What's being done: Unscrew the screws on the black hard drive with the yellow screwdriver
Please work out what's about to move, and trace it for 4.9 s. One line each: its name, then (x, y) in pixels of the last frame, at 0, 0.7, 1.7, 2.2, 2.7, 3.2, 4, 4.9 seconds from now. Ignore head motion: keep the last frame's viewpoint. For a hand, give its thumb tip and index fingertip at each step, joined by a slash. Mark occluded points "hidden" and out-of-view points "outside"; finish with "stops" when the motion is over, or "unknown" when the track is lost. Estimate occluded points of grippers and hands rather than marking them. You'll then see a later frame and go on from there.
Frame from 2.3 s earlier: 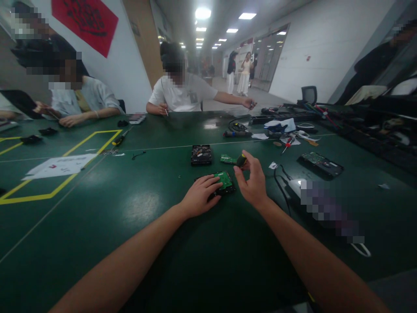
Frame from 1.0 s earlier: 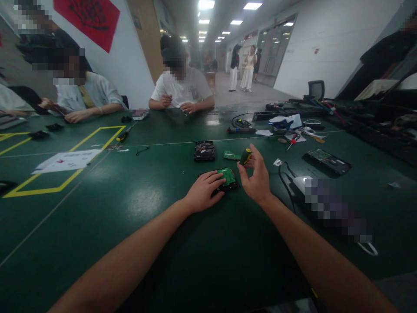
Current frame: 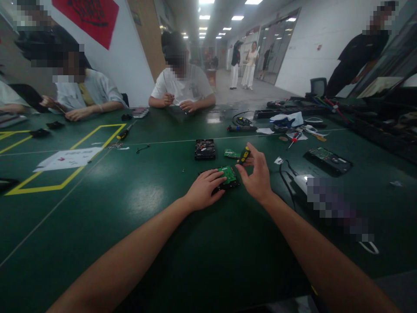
right hand: (240, 165)/(247, 143) (240, 165)/(248, 144) (240, 165)/(249, 143) (240, 164)/(248, 144) (239, 165)/(245, 145) (237, 166)/(246, 145) (239, 165)/(250, 142) (249, 153)/(250, 147)

